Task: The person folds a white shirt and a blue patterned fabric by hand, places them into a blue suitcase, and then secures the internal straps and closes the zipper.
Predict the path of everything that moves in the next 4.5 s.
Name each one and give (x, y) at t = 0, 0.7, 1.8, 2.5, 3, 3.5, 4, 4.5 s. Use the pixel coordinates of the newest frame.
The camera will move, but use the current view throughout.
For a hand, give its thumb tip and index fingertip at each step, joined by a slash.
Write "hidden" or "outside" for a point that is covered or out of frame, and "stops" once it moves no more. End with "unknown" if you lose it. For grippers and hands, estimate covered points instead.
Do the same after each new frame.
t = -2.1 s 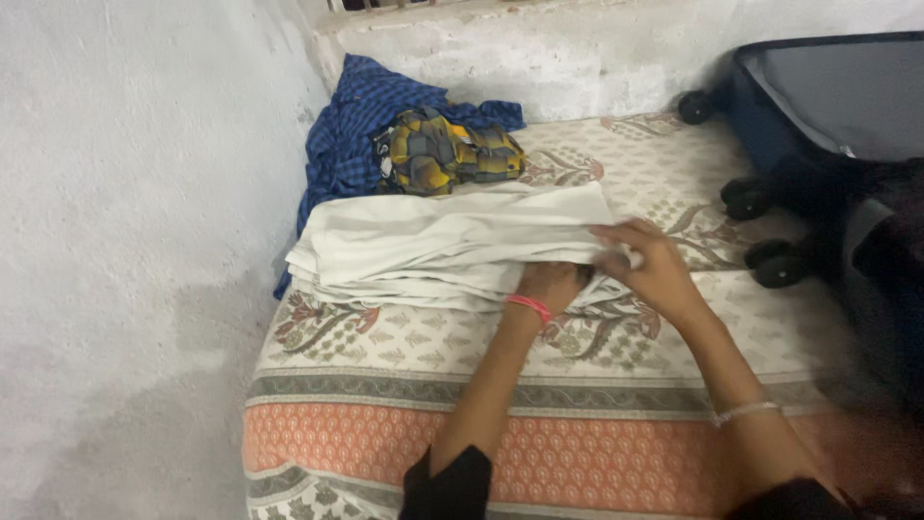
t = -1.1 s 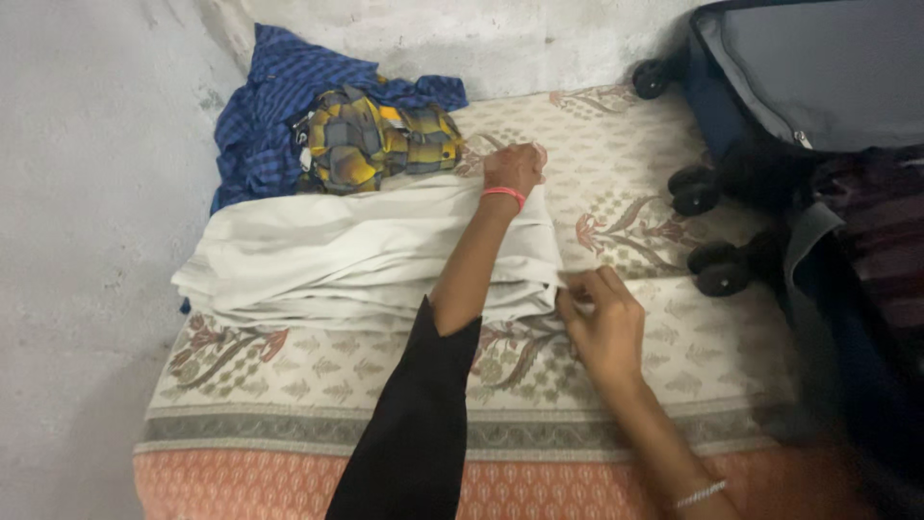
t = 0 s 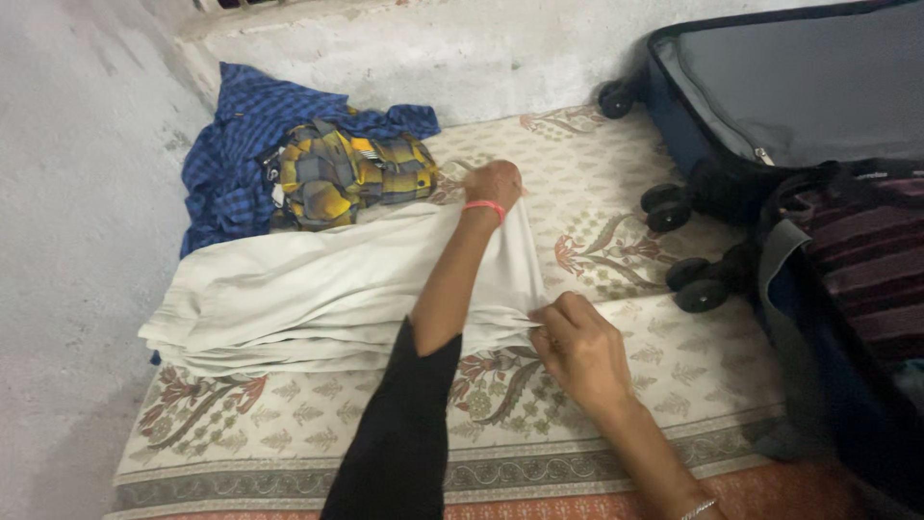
white garment: (349, 289) (363, 289) (391, 278) (412, 285) (427, 272) (474, 276) (481, 266) (488, 266)
left hand: (521, 188)/(511, 182) (304, 284)/(289, 260) (240, 268)/(209, 228) (230, 305)/(208, 313) (281, 201)/(226, 155) (528, 244)/(518, 202) (483, 298)/(483, 262) (488, 306)/(485, 267)
right hand: (543, 330)/(538, 317) (445, 319)/(432, 299) (404, 336)/(390, 313) (327, 246)/(339, 223) (377, 212)/(370, 209) (564, 207)/(533, 203) (520, 205)/(516, 193) (510, 231)/(514, 207)

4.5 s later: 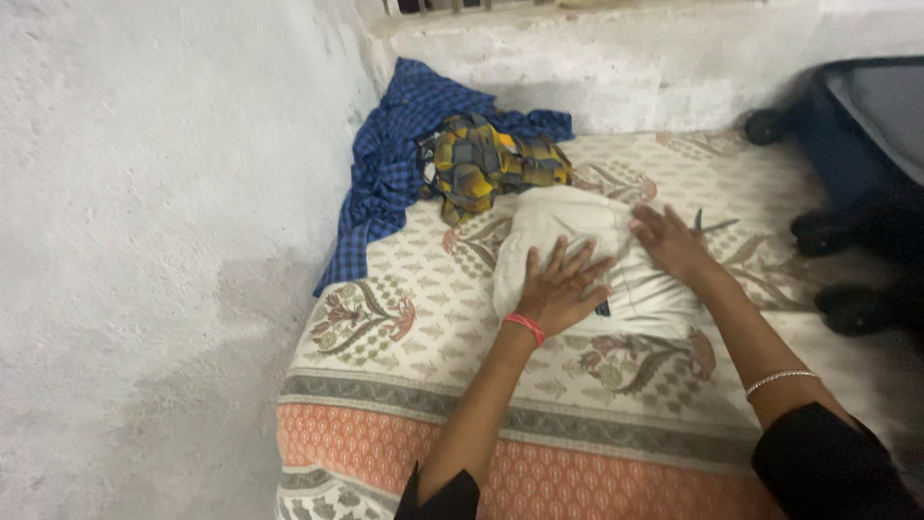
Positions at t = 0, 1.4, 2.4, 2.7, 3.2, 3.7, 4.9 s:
white garment: (606, 260) (580, 260) (687, 227) outside outside outside outside
left hand: (607, 294)/(608, 258) (539, 257)/(514, 228) (561, 197)/(571, 198) (864, 79)/(877, 69) outside outside outside
right hand: (632, 231)/(637, 210) (592, 228)/(614, 191) (758, 178)/(745, 179) outside outside outside outside

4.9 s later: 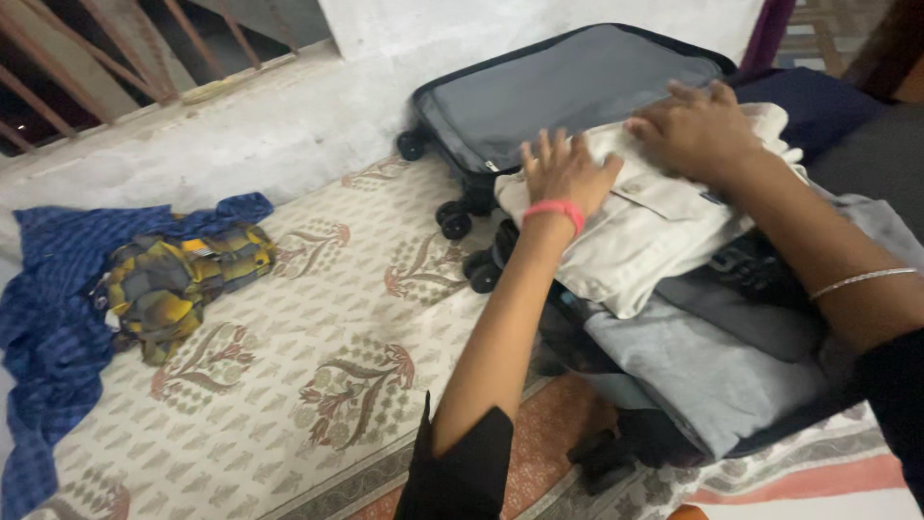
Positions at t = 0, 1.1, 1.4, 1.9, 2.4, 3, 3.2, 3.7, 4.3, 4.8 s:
white garment: (650, 202) (657, 236) (657, 236) (657, 236) hidden hidden hidden hidden hidden hidden
navy shirt with white flowers: (105, 306) (105, 306) (105, 306) (105, 306) (105, 306) (105, 306) (105, 306) (90, 301) (162, 215) (350, 262)
yellow and grey plaid shirt: (180, 282) (180, 282) (180, 282) (180, 282) (180, 282) (180, 282) (159, 284) (168, 278) (124, 289) (124, 289)
left hand: (623, 156)/(576, 130) (613, 177)/(581, 130) (498, 187)/(455, 132) (313, 258)/(258, 211) (236, 328)/(177, 292) (218, 355)/(187, 333) (180, 357)/(142, 343) (140, 368)/(118, 356) (150, 356)/(92, 343) (262, 314)/(236, 289)
right hand: (638, 139)/(635, 125) (619, 132)/(622, 108) (485, 158)/(480, 120) (299, 242)/(292, 196) (205, 320)/(194, 279) (210, 343)/(194, 317) (160, 344)/(145, 332) (127, 306)/(112, 304) (186, 181)/(182, 174) (338, 176)/(335, 167)

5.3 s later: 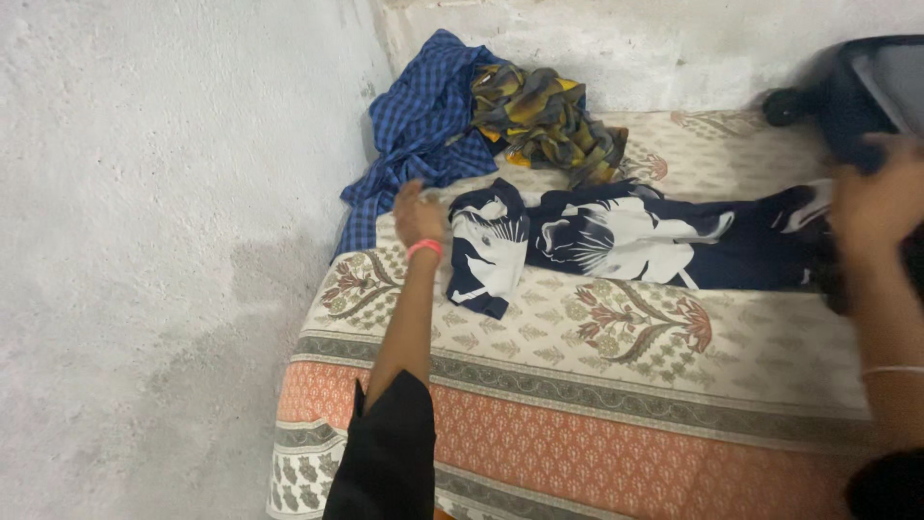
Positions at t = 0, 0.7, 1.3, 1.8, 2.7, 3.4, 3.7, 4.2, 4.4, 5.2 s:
navy shirt with white flowers: (635, 243) (610, 246) (588, 264) (603, 195) (641, 279) (622, 237) (616, 285) (626, 244) (619, 230) (598, 212)
left hand: (439, 193)/(431, 184) (462, 214)/(467, 205) (523, 222)/(516, 210) (415, 127)/(424, 112) (526, 259)/(554, 242) (448, 145)/(440, 152) (445, 144)/(452, 143) (501, 193)/(493, 201) (550, 277)/(539, 262) (450, 249)/(466, 228)
right hand: (842, 169)/(847, 156) (687, 184)/(685, 182) (571, 237)/(569, 206) (794, 91)/(783, 64) (731, 262)/(712, 246) (827, 106)/(877, 102) (759, 141)/(748, 135) (637, 186)/(636, 164) (638, 219)/(639, 214) (723, 241)/(715, 226)

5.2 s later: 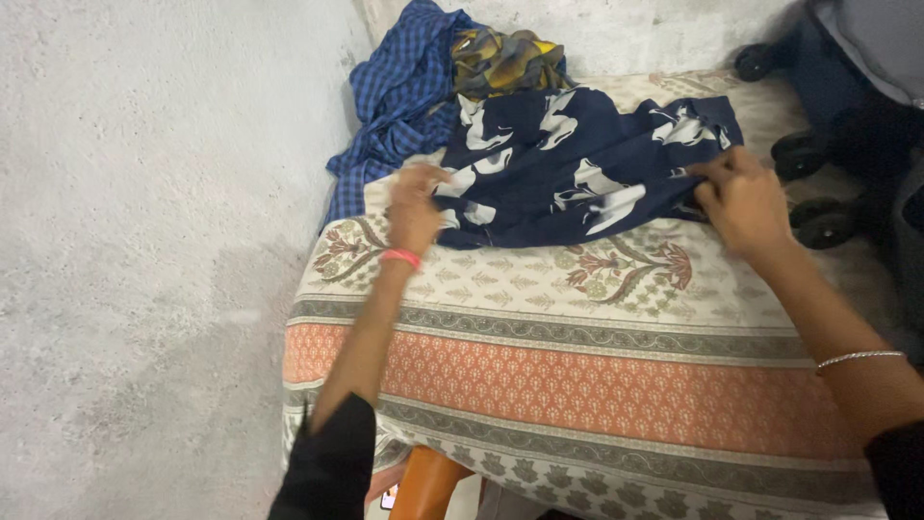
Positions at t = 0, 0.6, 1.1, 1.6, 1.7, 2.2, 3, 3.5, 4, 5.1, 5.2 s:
navy shirt with white flowers: (580, 170) (587, 164) (595, 169) (592, 180) (588, 185) (614, 26) (597, 185) (602, 203) (600, 227) (592, 227) (592, 231)
left hand: (435, 212)/(451, 190) (535, 224)/(540, 206) (462, 243)/(464, 225) (428, 244)/(421, 222) (432, 256)/(430, 228) (406, 7)/outside (424, 271)/(425, 248) (455, 145)/(451, 144) (496, 117)/(468, 104) (415, 148)/(422, 150) (413, 145)/(418, 149)
right hand: (700, 191)/(693, 177) (733, 213)/(733, 187) (814, 219)/(808, 211) (777, 254)/(773, 237) (754, 235)/(756, 231) outside (795, 212)/(794, 209) (691, 159)/(690, 158) (686, 99)/(674, 78) (739, 140)/(732, 132) (730, 143)/(729, 139)

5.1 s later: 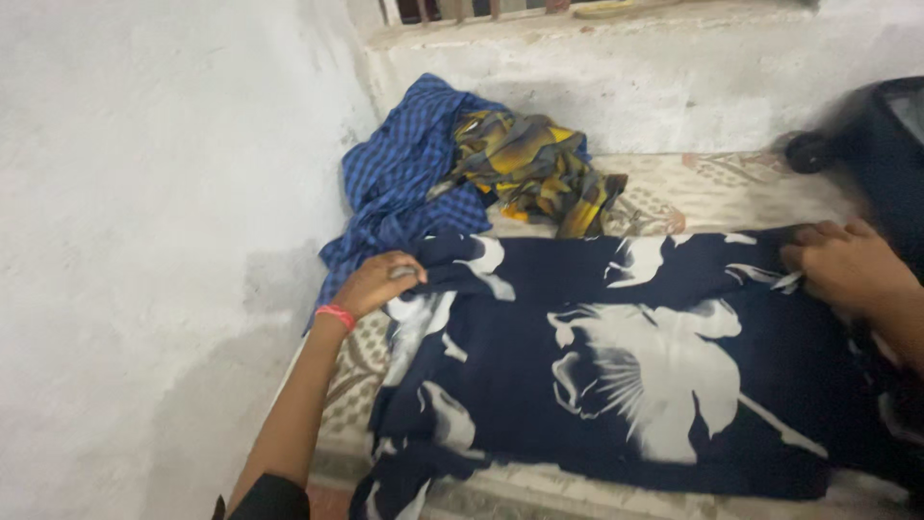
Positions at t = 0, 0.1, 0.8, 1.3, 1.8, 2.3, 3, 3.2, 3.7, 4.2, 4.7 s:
navy shirt with white flowers: (621, 361) (620, 367) (598, 362) (592, 360) (589, 358) (591, 355) (614, 352) (615, 352) (615, 349) (599, 357) (601, 364)
left hand: (411, 270)/(419, 270) (407, 270)/(414, 272) (432, 251)/(436, 243) (384, 252)/(386, 236) (383, 253)/(391, 237) (420, 280)/(425, 287) (404, 306)/(393, 309) (402, 328)/(387, 319) (477, 328)/(469, 315) (525, 277)/(527, 258) (487, 250)/(482, 240)
right hand: (805, 273)/(796, 262) (794, 276)/(792, 270) (457, 258)/(453, 246) (430, 289)/(433, 298) (453, 301)/(441, 275) (457, 306)/(441, 275) (459, 353)/(471, 335) (468, 396)/(470, 396) (546, 342)/(543, 334) (757, 311)/(742, 288) (775, 237)/(767, 233)

